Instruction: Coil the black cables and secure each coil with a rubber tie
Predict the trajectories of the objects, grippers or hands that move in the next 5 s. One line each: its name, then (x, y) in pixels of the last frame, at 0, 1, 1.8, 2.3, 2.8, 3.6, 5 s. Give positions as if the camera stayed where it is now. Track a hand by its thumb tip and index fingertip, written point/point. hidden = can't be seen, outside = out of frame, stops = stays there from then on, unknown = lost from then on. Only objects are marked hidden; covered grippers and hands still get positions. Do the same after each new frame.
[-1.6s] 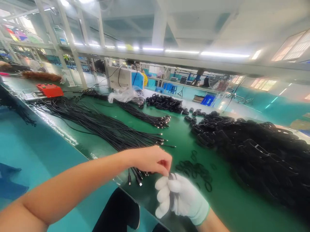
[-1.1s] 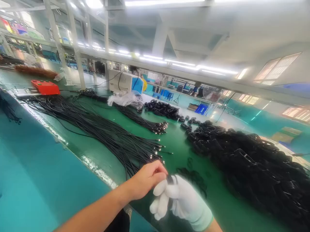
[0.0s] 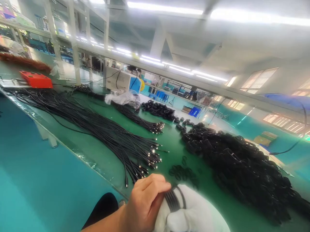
black cable: (173, 201) (176, 188) (177, 177) (176, 177) (179, 174) (196, 169) (193, 168)
left hand: (162, 190)/(173, 190) (170, 176)/(184, 181) (173, 170)/(172, 169) (170, 168)/(176, 169) (174, 186)/(172, 184) (172, 159)/(171, 156) (175, 176)/(175, 179)
right hand: (166, 221)/(156, 220) (176, 207)/(165, 167) (176, 177)/(167, 173) (172, 179)/(167, 177) (178, 168)/(175, 172) (194, 164)/(187, 162) (188, 178)/(183, 169)

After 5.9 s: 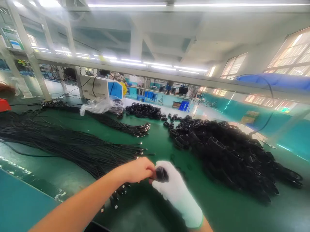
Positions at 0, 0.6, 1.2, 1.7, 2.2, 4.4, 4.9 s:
black cable: (161, 175) (164, 177) (155, 171) (152, 174) (150, 176) hidden hidden
left hand: (150, 176)/(154, 183) (157, 169)/(165, 158) (154, 162)/(155, 160) (153, 178)/(152, 181) (142, 171)/(152, 169) (94, 134)/(96, 133) (111, 154)/(115, 154)
right hand: (155, 183)/(156, 172) (160, 190)/(152, 171) (155, 175)/(153, 160) (150, 186)/(148, 170) (148, 189)/(145, 171) (171, 167)/(174, 155) (162, 164)/(164, 152)

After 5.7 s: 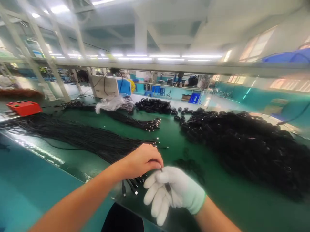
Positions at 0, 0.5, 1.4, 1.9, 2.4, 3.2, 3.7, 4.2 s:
black cable: (166, 182) (184, 161) (171, 181) (172, 175) (176, 174) (169, 183) (168, 173) (164, 183)
left hand: (161, 166)/(164, 169) (157, 153)/(160, 155) (167, 159)/(166, 161) (162, 183)/(158, 185) (153, 159)/(153, 166) (157, 161)/(156, 167) (162, 181)/(158, 183) (153, 169)/(154, 178)
right hand: (157, 175)/(146, 187) (192, 157)/(179, 159) (170, 175)/(152, 174) (173, 163)/(165, 165) (183, 167)/(169, 163) (174, 175)/(159, 169) (165, 168)/(158, 163) (165, 174)/(157, 173)

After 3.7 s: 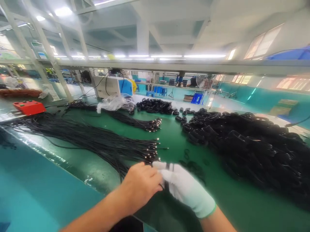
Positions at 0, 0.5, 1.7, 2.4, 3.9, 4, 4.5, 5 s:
black cable: (167, 176) (162, 187) (157, 197) (158, 189) (147, 210) (149, 209) (159, 185) (161, 182)
left hand: (160, 184)/(156, 186) (152, 171)/(153, 180) (155, 178)/(150, 180) (152, 181)/(155, 177) (143, 194)/(157, 196) (145, 191)/(159, 193) (154, 174)/(160, 170) (159, 173)/(159, 171)
right hand: (164, 171)/(156, 165) (163, 177)/(156, 175) (152, 187)/(143, 192) (153, 189)/(143, 201) (168, 193)/(155, 185) (157, 204)/(153, 173) (157, 191)/(146, 184) (156, 182)/(151, 181)

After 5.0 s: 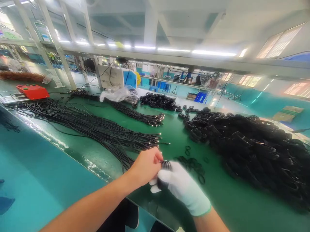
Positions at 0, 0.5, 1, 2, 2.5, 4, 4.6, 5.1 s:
black cable: (164, 174) (165, 176) (205, 156) (199, 167) (180, 164) (178, 168) (174, 162) (169, 160)
black rubber tie: hidden hidden (176, 162) (183, 172) (175, 168) hidden hidden hidden
left hand: (162, 165)/(162, 163) (162, 166)/(165, 163) (170, 162)/(172, 162) (181, 171)/(174, 174) (171, 177)/(179, 155) (172, 160)/(184, 162) (172, 155)/(178, 150) (171, 161)/(168, 162)
right hand: (160, 173)/(155, 172) (157, 177)/(154, 177) (204, 148)/(199, 146) (198, 185)/(186, 170) (174, 174)/(171, 152) (186, 155)/(168, 165) (179, 153)/(165, 158) (169, 167)/(165, 155)

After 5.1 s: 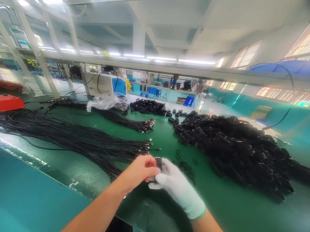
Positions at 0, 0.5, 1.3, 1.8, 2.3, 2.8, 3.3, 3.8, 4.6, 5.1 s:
black cable: (157, 168) (155, 170) (185, 141) hidden hidden hidden hidden hidden hidden hidden
black cable: hidden hidden hidden hidden hidden (105, 141) (118, 127) (135, 137) (174, 159) (163, 180)
left hand: (159, 169)/(156, 170) (148, 167)/(156, 162) (132, 159)/(130, 155) unknown
right hand: (157, 175)/(154, 163) (154, 181)/(151, 167) (181, 145)/(183, 137) (184, 126)/(187, 123) (180, 135)/(183, 129) (196, 135)/(195, 133) (187, 130)/(189, 126) (183, 126)/(180, 127) (188, 162)/(174, 165) (165, 164)/(153, 168)

